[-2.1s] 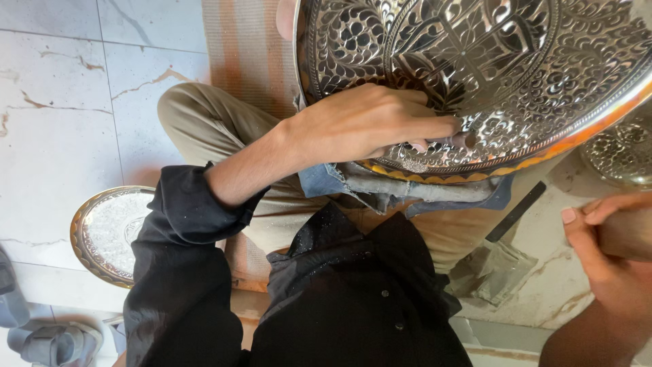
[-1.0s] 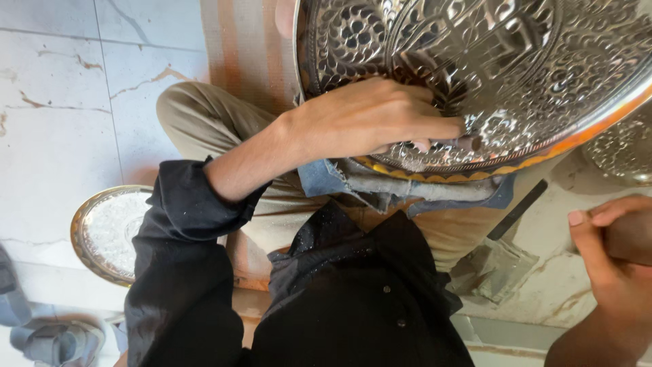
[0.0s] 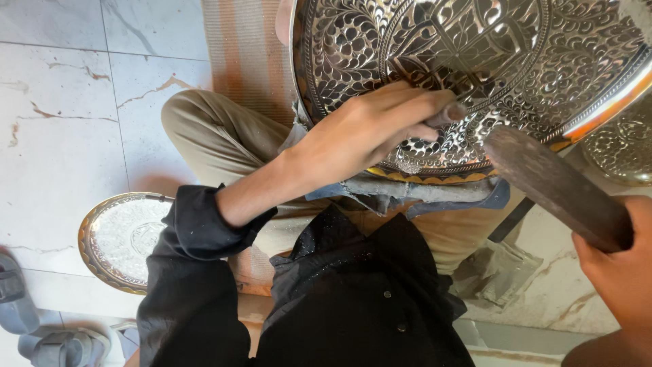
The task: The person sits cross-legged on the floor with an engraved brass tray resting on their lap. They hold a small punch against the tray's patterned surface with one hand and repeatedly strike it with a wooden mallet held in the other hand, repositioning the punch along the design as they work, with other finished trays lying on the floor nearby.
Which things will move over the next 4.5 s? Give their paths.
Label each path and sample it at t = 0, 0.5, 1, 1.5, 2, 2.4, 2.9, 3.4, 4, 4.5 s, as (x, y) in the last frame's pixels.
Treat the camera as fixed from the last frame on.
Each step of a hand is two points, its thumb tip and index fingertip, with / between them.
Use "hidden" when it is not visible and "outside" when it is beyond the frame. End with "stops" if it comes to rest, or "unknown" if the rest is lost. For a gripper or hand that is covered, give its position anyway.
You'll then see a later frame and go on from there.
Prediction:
small metal punch: (444, 116) (437, 140) (432, 137) (436, 137) (441, 136) (441, 137) (446, 140) (441, 129) (434, 137) (438, 145)
dark wooden mallet stick: (560, 189) (566, 165) (550, 171) (571, 178) outside (602, 183) (605, 186) (602, 182) (599, 177) (577, 163)
left hand: (394, 125)/(450, 100) (383, 139)/(432, 129) (384, 141)/(430, 123) (380, 151)/(423, 129) (385, 135)/(434, 131) (383, 137)/(430, 128) (388, 137)/(440, 130) (384, 142)/(427, 123) (388, 141)/(438, 129) (390, 146)/(437, 136)
right hand: (574, 224)/(593, 231) (592, 205)/(604, 208) (604, 207)/(619, 200) (596, 205)/(606, 204) (611, 206)/(623, 211) (598, 209)/(593, 204) (617, 207)/(608, 199) (610, 207)/(609, 199) (598, 214)/(592, 209) (595, 207)/(601, 206)

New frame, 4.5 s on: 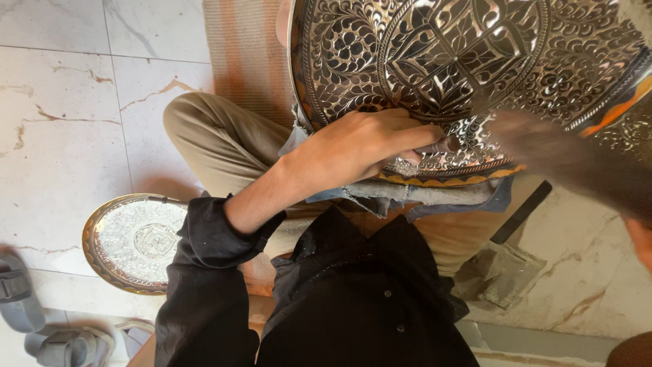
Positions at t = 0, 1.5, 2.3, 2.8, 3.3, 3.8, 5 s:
small metal punch: (438, 146) (439, 148) (445, 147) (439, 151) (422, 147) (415, 134) (411, 141)
dark wooden mallet stick: (581, 163) (562, 184) (618, 206) (542, 178) (516, 179) (550, 166) (639, 169)
left hand: (390, 147)/(437, 137) (381, 144)/(435, 139) (389, 154)/(437, 139) (383, 147)/(433, 141) (375, 161)/(424, 143) (367, 155)/(414, 129) (385, 159)/(415, 137)
right hand: (600, 208)/(605, 207) (597, 215)/(608, 216) (588, 216)/(594, 212) (579, 210)/(601, 201) (558, 220)/(577, 196) (578, 197)/(587, 187) (567, 196)/(585, 195)

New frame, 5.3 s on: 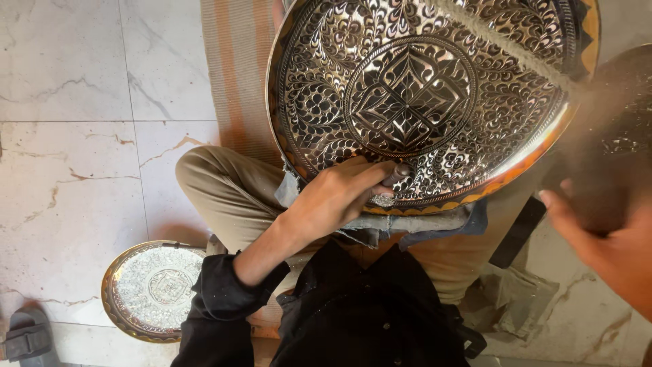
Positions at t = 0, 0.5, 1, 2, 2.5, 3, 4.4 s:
small metal punch: (396, 173) (396, 173) (396, 177) (411, 181) (417, 184) (335, 160) (369, 158)
dark wooden mallet stick: (603, 163) (503, 191) (510, 194) (602, 190) (530, 202) (545, 213) (591, 158)
left hand: (363, 192)/(390, 172) (349, 194)/(385, 173) (360, 197)/(394, 167) (358, 200)/(402, 174) (361, 192)/(406, 177) (349, 166)/(332, 165) (385, 159)/(370, 157)
right hand: (548, 203)/(571, 192) (559, 217)/(572, 206) (560, 218)/(560, 198) (568, 226)/(579, 229) (593, 236)/(591, 224) (582, 239)/(583, 217) (560, 199)/(594, 182)

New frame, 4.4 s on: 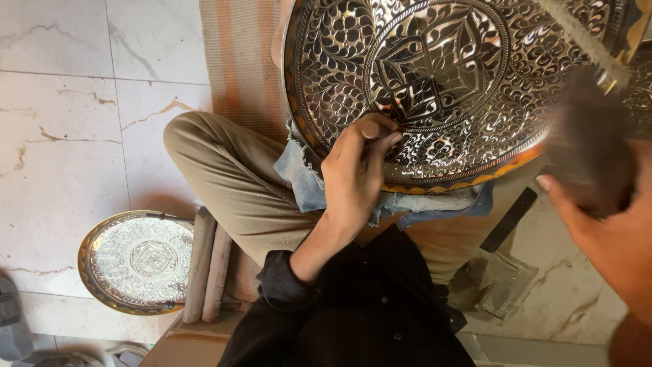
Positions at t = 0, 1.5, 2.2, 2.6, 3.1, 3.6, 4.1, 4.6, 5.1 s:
dark wooden mallet stick: (589, 148) (477, 146) (467, 165) (461, 159) (486, 139) (480, 146) (477, 164) (497, 161) (471, 153)
left hand: (390, 136)/(376, 133) (377, 149)/(375, 128) (380, 146)/(379, 125) (381, 149)/(381, 130) (381, 158)/(383, 147) (380, 164)/(379, 156) (379, 158)/(379, 131) (377, 164)/(385, 154) (375, 166)/(375, 150)
right hand: (554, 187)/(589, 171) (584, 161)/(584, 123) (587, 151)/(591, 142) (577, 154)/(579, 149) (570, 150)/(573, 140) (598, 169)/(587, 131) (582, 165)/(578, 132) (596, 174)/(592, 143) (584, 159)/(592, 133)

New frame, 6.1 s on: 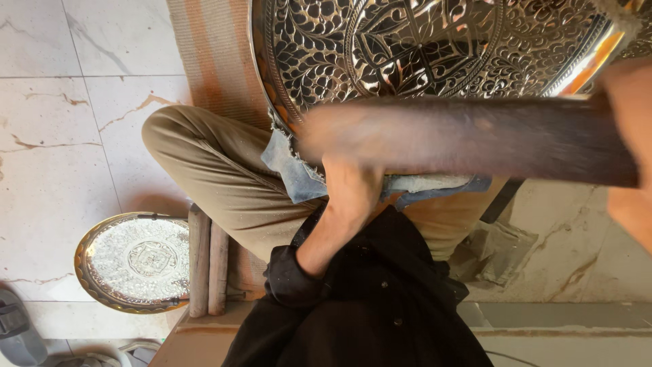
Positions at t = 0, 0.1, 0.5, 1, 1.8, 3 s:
small metal punch: hidden hidden hidden (373, 112) hidden (382, 123)
dark wooden mallet stick: (474, 138) (480, 126) (474, 125) (471, 166) (463, 157) (634, 58)
left hand: (375, 130)/(369, 108) (375, 130)/(369, 107) (373, 134)/(375, 112) (390, 144)/(376, 120) (366, 158)/(368, 140) (369, 138)/(376, 109)
right hand: (604, 154)/(588, 115) (602, 149)/(588, 115) (590, 146)/(583, 135) (592, 171)/(578, 146) (601, 162)/(593, 136) (596, 151)/(596, 130)

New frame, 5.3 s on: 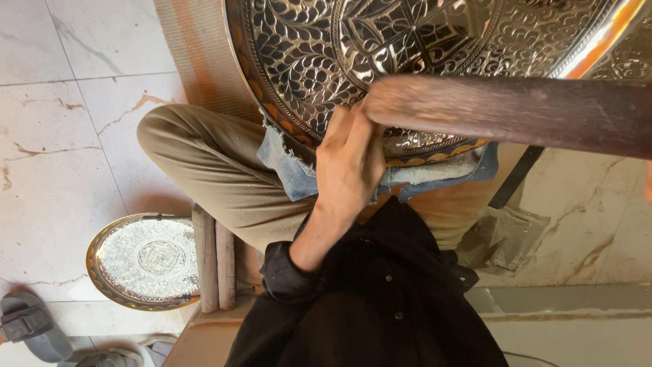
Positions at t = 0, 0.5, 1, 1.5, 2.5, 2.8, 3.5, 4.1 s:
small metal punch: hidden (367, 116) (394, 106) (409, 108) (390, 108) stops
dark wooden mallet stick: (514, 110) (518, 112) (521, 113) (515, 123) hidden hidden (618, 81) (521, 113)
left hand: (375, 137)/(379, 119) (370, 125)/(365, 96) (373, 128)/(387, 89) (364, 134)/(392, 96) (384, 126)/(389, 97) stops

